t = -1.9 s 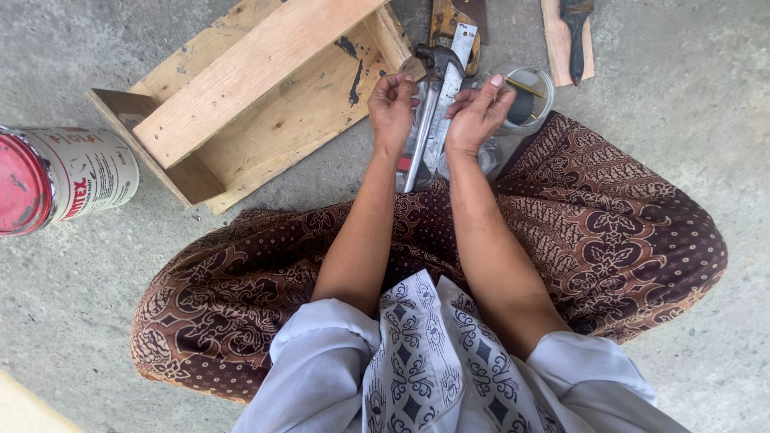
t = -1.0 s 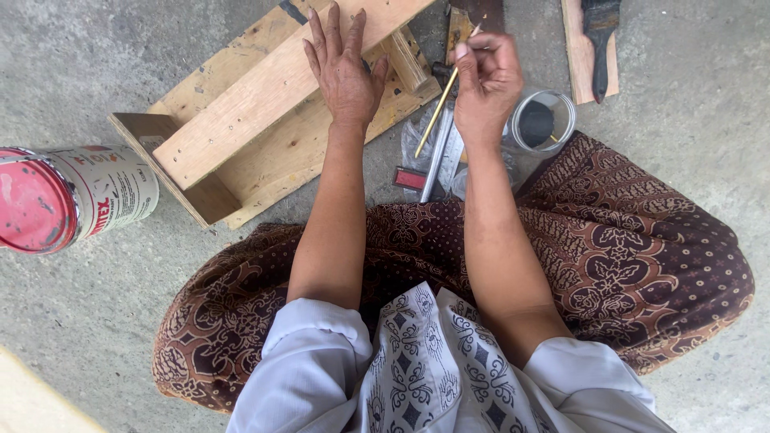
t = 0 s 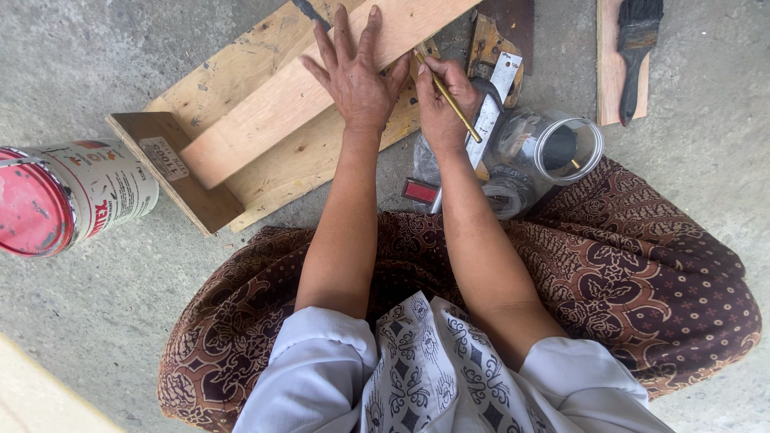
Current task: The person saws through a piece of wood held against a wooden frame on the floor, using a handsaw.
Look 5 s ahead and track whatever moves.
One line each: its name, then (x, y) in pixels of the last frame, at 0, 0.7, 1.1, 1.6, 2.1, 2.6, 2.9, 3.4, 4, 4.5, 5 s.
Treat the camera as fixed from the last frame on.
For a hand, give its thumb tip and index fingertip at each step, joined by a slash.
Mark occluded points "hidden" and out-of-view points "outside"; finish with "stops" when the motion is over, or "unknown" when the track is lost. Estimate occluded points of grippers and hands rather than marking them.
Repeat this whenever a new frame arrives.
long wooden plank: (391, 32) (373, 56) (373, 54) (376, 46) (377, 46) (378, 48) (379, 47) (379, 45) (380, 44) (379, 45) (361, 33)
yellow pencil: (449, 97) (463, 112) (464, 112) (460, 108) (450, 108) (447, 107) (449, 110) (450, 108) (450, 105) (463, 104) (472, 118)
left hand: (410, 58)/(373, 9) (405, 69)/(393, 15) (404, 71)/(395, 12) (404, 71)/(397, 8) (408, 71)/(398, 8) (406, 73)/(397, 10) (404, 73)/(398, 8) (405, 70)/(399, 8) (402, 74)/(397, 11) (404, 75)/(396, 8) (363, 57)/(353, 15)
right hand: (423, 65)/(425, 67) (443, 70)/(435, 55) (445, 69)/(436, 54) (446, 80)/(442, 67) (433, 73)/(433, 75) (431, 76)/(433, 75) (432, 77)/(433, 74) (430, 75)/(432, 75) (431, 74)/(431, 74) (441, 65)/(437, 67) (465, 77)/(459, 62)

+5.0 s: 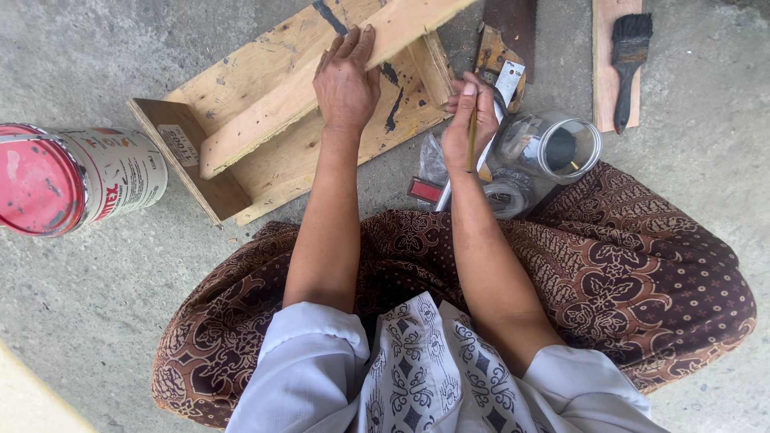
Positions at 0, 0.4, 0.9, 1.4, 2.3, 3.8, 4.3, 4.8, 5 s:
long wooden plank: (373, 42) (384, 72) (400, 88) (400, 83) (386, 73) (394, 80) (400, 90) stops
yellow pencil: (473, 125) (497, 134) (443, 146) (398, 188) (465, 135) (451, 114) (457, 105) stops
metal try square with red handle: (496, 114) (496, 114) (496, 114) (496, 114) (467, 116) (383, 94) (399, 90) stops
claw hammer: (448, 192) (448, 192) (449, 164) (410, 186) stops
left hand: (374, 63)/(368, 23) (380, 101)/(376, 66) (387, 118)/(382, 97) (388, 115)/(381, 92) (388, 117)/(354, 73) (379, 86)/(380, 99) (428, 153)/(392, 83) (431, 154)/(404, 84) (431, 152)/(405, 85)
right hand: (469, 86)/(463, 73) (477, 124)/(469, 115) (423, 168)/(448, 168) (389, 220)/(407, 209) (451, 139)/(454, 147) (424, 125)/(425, 121) (430, 113)/(428, 110) (434, 115)/(433, 109) (434, 114)/(435, 109)

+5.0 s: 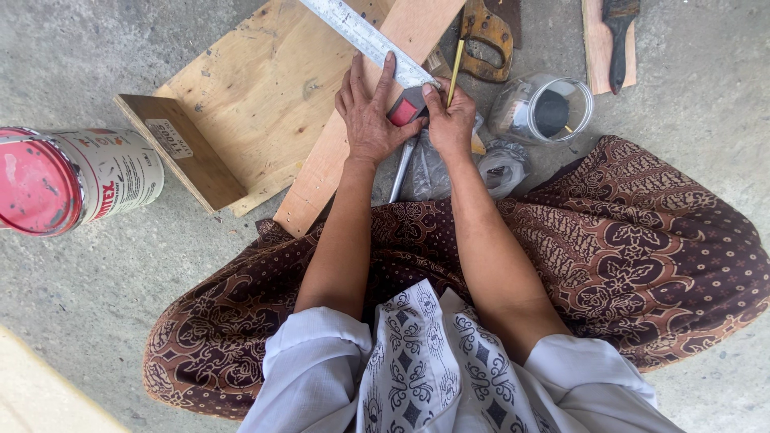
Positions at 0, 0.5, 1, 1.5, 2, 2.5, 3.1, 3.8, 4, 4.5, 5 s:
long wooden plank: (390, 60) (389, 62) (390, 61) (385, 57) (384, 58) (381, 59) (387, 66) (377, 59) (358, 53) (306, 50) (347, 53)
yellow pencil: (455, 77) (452, 77) (483, 74) (345, 41) (333, 48) (449, 81) (450, 102) (481, 123) (478, 126) (472, 118) (435, 159)
metal try square with red handle: (383, 51) (384, 50) (382, 49) (363, 42) (357, 42) (368, 50) (385, 62) (501, 55) (495, 56) (484, 55) (484, 55)
left hand: (426, 126)/(393, 56) (425, 125)/(394, 55) (426, 128)/(396, 54) (428, 124)/(396, 56) (425, 125)/(398, 55) (418, 123)/(391, 49) (414, 112)/(358, 54) (364, 124)/(340, 80) (348, 120)/(316, 72) (329, 98)/(276, 48) (356, 94)/(319, 29)
right hand: (426, 85)/(427, 81) (428, 86)/(427, 80) (479, 71)/(462, 75) (412, 44)/(411, 36) (413, 49)/(414, 43) (462, 70)/(459, 78) (428, 89)/(428, 92) (493, 98)/(494, 96) (488, 106)/(487, 104) (464, 116)/(493, 117) (430, 95)/(468, 71)

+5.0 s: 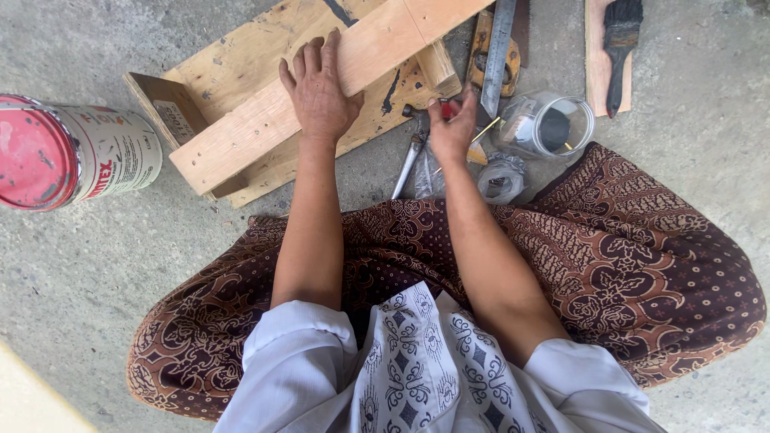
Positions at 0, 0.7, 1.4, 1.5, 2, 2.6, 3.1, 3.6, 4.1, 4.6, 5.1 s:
long wooden plank: (367, 51) (348, 76) (348, 76) (348, 76) (348, 76) (360, 67) (364, 65) (358, 60) (367, 68) (378, 66) (334, 72)
metal try square with red handle: (496, 63) (496, 63) (496, 63) (496, 63) (502, 61) (482, 55) hidden hidden hidden hidden (436, 25)
handsaw with wooden handle: (499, 36) (499, 36) (499, 36) (499, 36) (499, 36) (499, 36) (499, 36) (483, 59) (507, 48) (592, 35) (581, 40)
plywood frame: (295, 96) (311, 93) (288, 115) (285, 117) (267, 116) stops
left hand: (362, 95)/(331, 28) (370, 115)/(362, 116) (377, 124)/(383, 112) (412, 143)/(416, 133) (448, 105)/(447, 100) (381, 112)/(342, 37) (385, 111)/(357, 44) (386, 100)/(365, 28) (384, 104)/(356, 35) (394, 100)/(367, 29) (359, 103)/(332, 31)
right hand: (432, 103)/(469, 84) (444, 73)/(461, 47) (426, 102)/(428, 79) (423, 106)/(427, 83) (458, 116)/(496, 95) (488, 85)/(481, 81) (456, 111)/(491, 69) (465, 110)/(482, 101) (523, 87)/(512, 100) (578, 80)/(563, 89) (572, 77)/(561, 82)

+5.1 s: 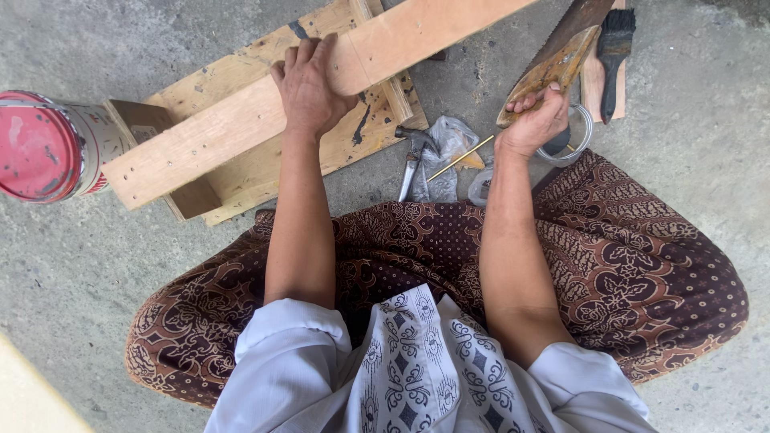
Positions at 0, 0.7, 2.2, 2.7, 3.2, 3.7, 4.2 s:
long wooden plank: (337, 69) (300, 90) (309, 77) (310, 76) (309, 78) (312, 77) (316, 75)
handsaw with wooden handle: (568, 42) (399, 41) (246, 127) (246, 133) (240, 143) (242, 141) (220, 132)
left hand: (354, 106)/(330, 37) (323, 117)/(283, 62) (295, 48)/(296, 63) (294, 48)/(297, 64) (290, 49)/(296, 64) (289, 54)/(297, 75) (287, 50)/(299, 77)
right hand: (554, 86)/(544, 91) (438, 82)/(433, 98) (383, 166)/(397, 181) (406, 186)/(414, 202) (413, 191)/(428, 213) (407, 195)/(423, 214) (390, 183)/(404, 200)

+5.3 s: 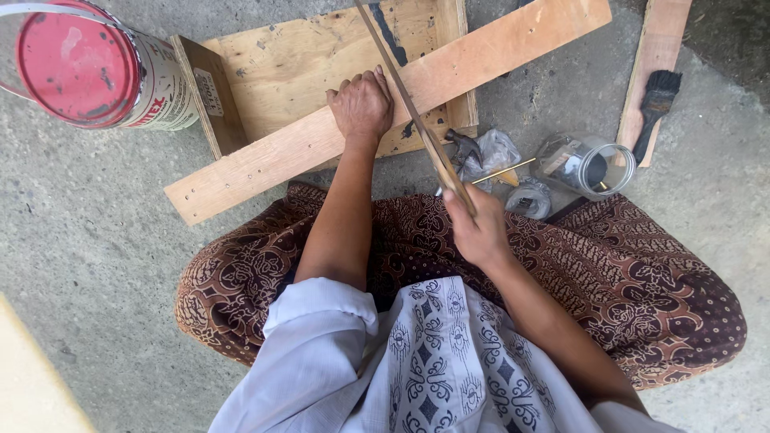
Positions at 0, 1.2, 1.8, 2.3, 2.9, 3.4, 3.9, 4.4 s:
handsaw with wooden handle: (407, 102) (419, 108) (410, 101) (403, 61) (409, 79) (401, 64) (404, 56) (407, 66)
right hand: (449, 193)/(453, 212) (457, 198)/(455, 210) (440, 189)/(443, 203) (431, 137)/(434, 158) (442, 166)/(441, 183) (431, 142)/(433, 164) (432, 128)/(434, 152) (433, 141)/(434, 161)

